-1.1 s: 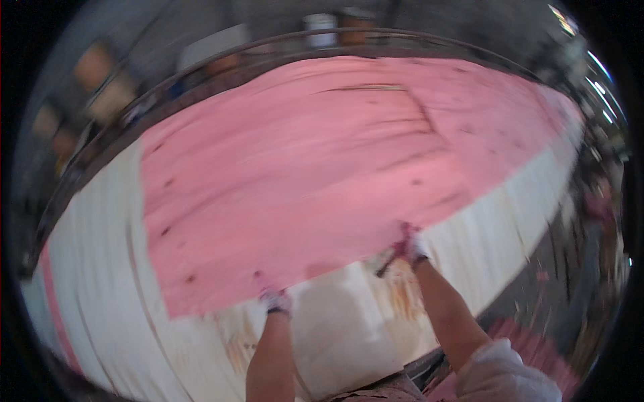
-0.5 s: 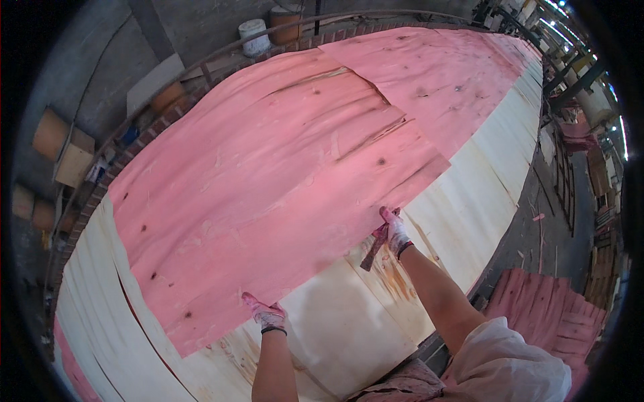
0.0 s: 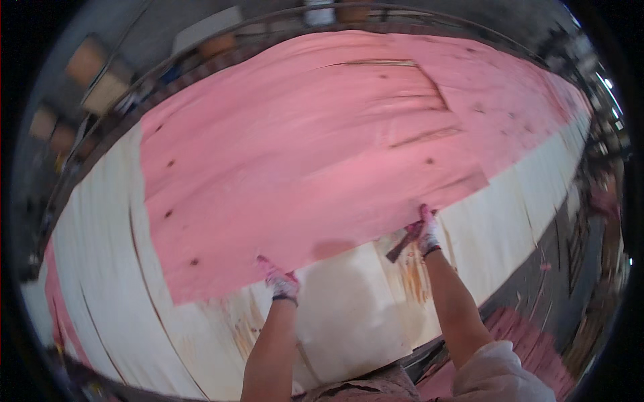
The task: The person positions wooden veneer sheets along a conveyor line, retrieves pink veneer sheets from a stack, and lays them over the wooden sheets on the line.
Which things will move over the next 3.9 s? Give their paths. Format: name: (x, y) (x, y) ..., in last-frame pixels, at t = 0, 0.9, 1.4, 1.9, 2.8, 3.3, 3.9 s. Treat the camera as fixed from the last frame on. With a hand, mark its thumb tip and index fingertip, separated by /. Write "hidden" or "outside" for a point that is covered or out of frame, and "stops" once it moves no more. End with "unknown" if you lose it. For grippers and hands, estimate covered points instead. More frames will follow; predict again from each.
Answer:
pink veneer sheet: (518, 347) (518, 347) (518, 347) (518, 347) outside outside (484, 401)
small dark scraper knife: (401, 245) (390, 309) hidden hidden hidden hidden hidden
left hand: (263, 260)/(268, 250) (313, 336)/(322, 338) (324, 381)/(331, 376) outside/(348, 398) outside outside outside
right hand: (424, 205)/(418, 205) (378, 304)/(377, 293) (366, 400)/(361, 395) outside outside outside outside

